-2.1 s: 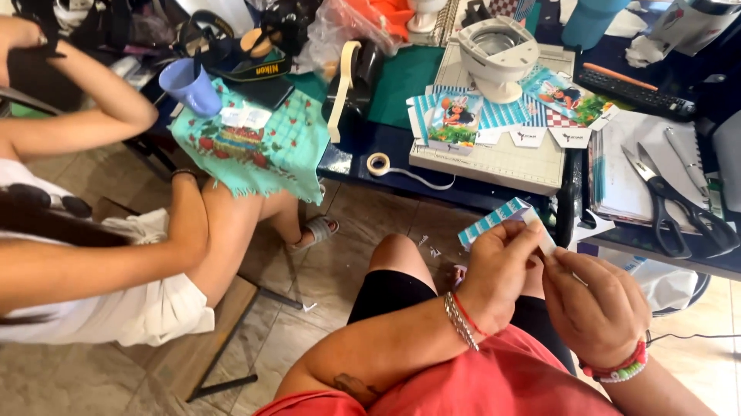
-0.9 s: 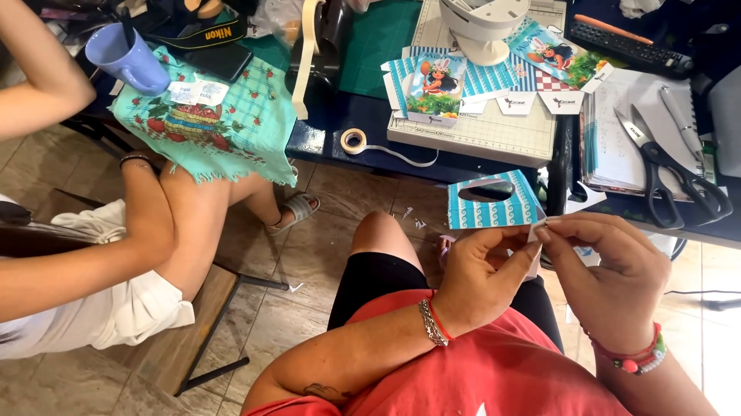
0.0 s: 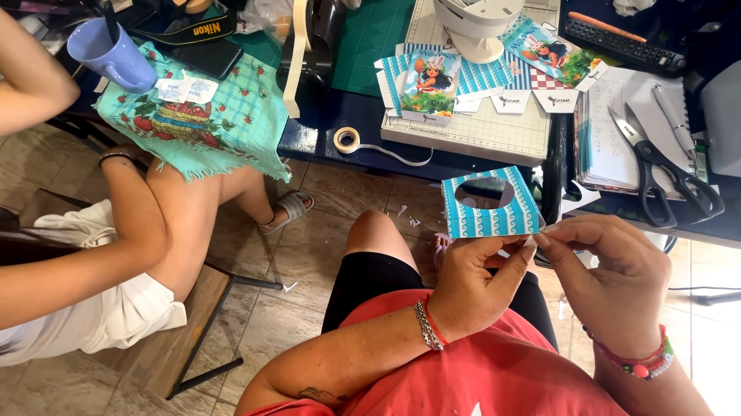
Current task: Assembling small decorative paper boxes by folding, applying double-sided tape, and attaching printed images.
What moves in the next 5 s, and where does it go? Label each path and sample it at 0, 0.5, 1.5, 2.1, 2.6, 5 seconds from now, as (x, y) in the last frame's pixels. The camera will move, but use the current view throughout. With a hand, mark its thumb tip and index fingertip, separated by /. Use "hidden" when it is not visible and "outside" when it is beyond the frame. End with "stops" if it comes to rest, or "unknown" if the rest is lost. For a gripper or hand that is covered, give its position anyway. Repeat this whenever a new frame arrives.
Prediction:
blue wave-patterned paper box: (493, 206) (490, 206) (475, 205) (505, 240) (524, 261) (539, 126)
left hand: (532, 249)/(537, 235) (530, 251)/(535, 236) (480, 211)/(492, 211) (496, 240)/(511, 240) (498, 248)/(511, 218) (422, 153)/(424, 155)

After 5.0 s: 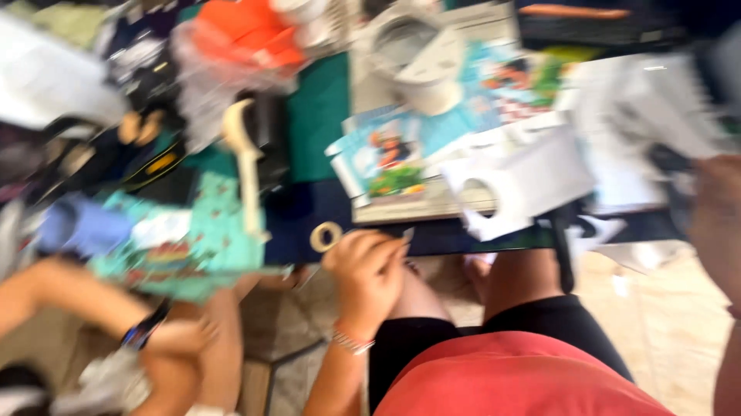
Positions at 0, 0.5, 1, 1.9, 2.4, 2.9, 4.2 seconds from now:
black-handled scissors: (671, 164) (671, 164) (588, 214) (435, 306) (472, 335) (506, 339) (640, 154)
small white piece of tape: hidden hidden hidden hidden (415, 274) (430, 278) (496, 245)
left hand: (401, 246)/(404, 247) (375, 252)/(378, 249) (369, 257)/(373, 258) (374, 264)/(377, 264) (380, 243)/(383, 248) (397, 248)/(385, 223) (492, 255)/(495, 249)
right hand: (702, 184)/(696, 174) (679, 213)/(716, 160) (588, 337)/(566, 277) (456, 332)/(437, 300) (501, 340)/(487, 301) (528, 346)/(519, 303) unknown

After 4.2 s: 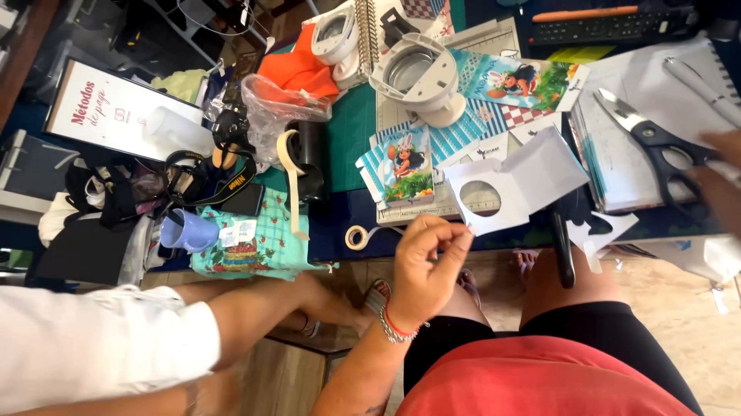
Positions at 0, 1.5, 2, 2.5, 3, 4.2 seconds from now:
blue wave-patterned paper box: (515, 183) (525, 191) (546, 268) (568, 315) (563, 323) (552, 327)
small white piece of tape: (471, 230) hidden (469, 289) (464, 335) (458, 337) (448, 338)
left hand: (468, 238)/(472, 234) (478, 176)/(480, 173) (456, 289)/(464, 286) (453, 327)/(458, 326) (445, 328)/(453, 328) (443, 337)/(447, 326)

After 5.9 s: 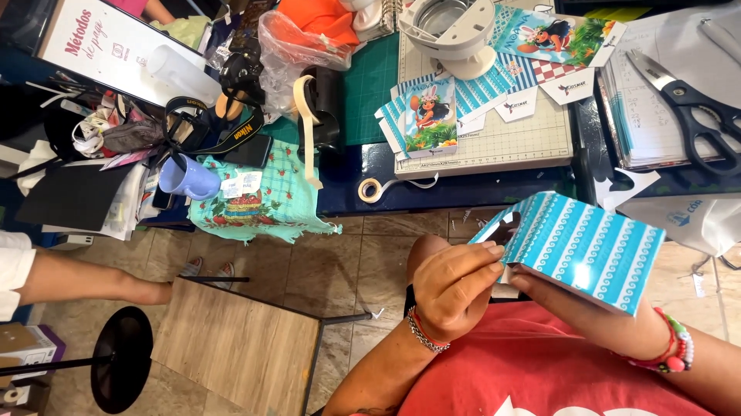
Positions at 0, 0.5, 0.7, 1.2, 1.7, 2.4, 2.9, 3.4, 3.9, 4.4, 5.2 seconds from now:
right hand: (523, 292)/(515, 265) (572, 271)/(523, 279) (573, 273)/(522, 280) (569, 276)/(519, 285) (569, 272)/(517, 283) (544, 276)/(523, 265) (547, 280)/(517, 276) (508, 267)/(509, 252) (542, 280)/(520, 265) (546, 286)/(519, 266) (529, 293)/(517, 262)

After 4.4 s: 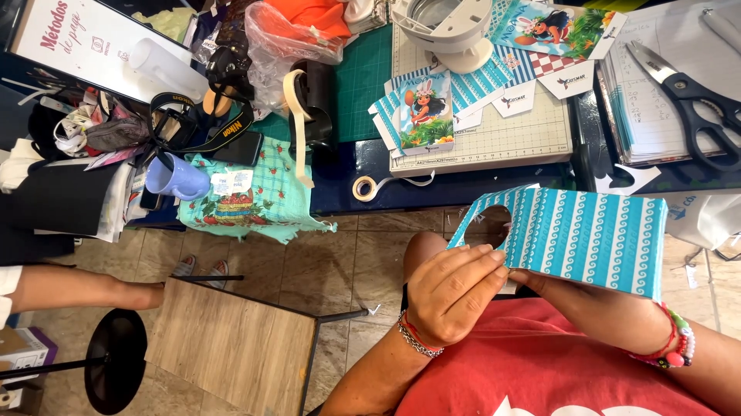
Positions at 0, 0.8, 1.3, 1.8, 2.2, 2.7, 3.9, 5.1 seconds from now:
right hand: (543, 282)/(516, 263) (526, 291)/(514, 260) (529, 284)/(518, 269) (523, 281)/(516, 271) (524, 283)/(518, 270) (523, 283)/(514, 271) (522, 286)/(520, 270) (526, 292)/(515, 279)

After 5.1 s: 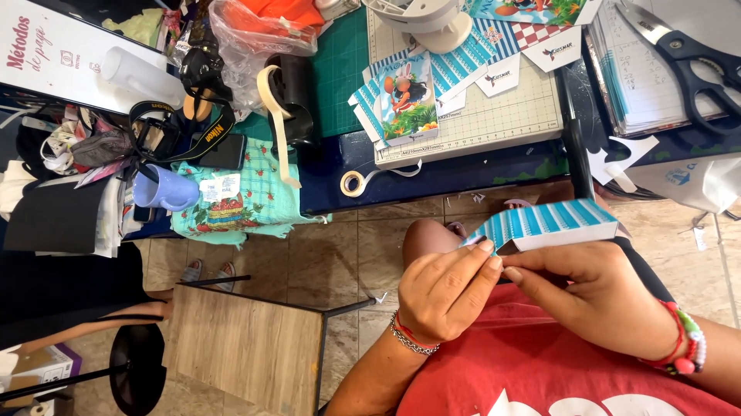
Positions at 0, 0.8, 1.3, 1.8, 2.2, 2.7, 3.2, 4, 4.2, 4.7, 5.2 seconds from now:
blue wave-patterned paper box: (544, 225) (545, 223) (538, 218) (524, 238) (523, 232) (535, 236) (529, 256) (537, 278) (542, 274) (540, 271) (530, 273)
left hand: (493, 261)/(496, 257) (494, 261)/(499, 259) (491, 263)/(495, 259) (450, 247)/(453, 238) (456, 251)/(456, 239) (455, 259)/(459, 253) (457, 258)/(462, 255) (462, 257)/(464, 246) (463, 260)/(465, 246) (460, 260)/(461, 238) (463, 258)/(459, 244)
right hand: (514, 277)/(502, 265) (511, 276)/(500, 266) (510, 271)/(502, 266) (538, 294)/(520, 274) (579, 231)/(591, 247) (594, 214)/(607, 208) (606, 249)/(619, 248) (607, 303)/(592, 278) (608, 310)/(604, 274) (609, 284)/(605, 267) (587, 320)/(588, 283)

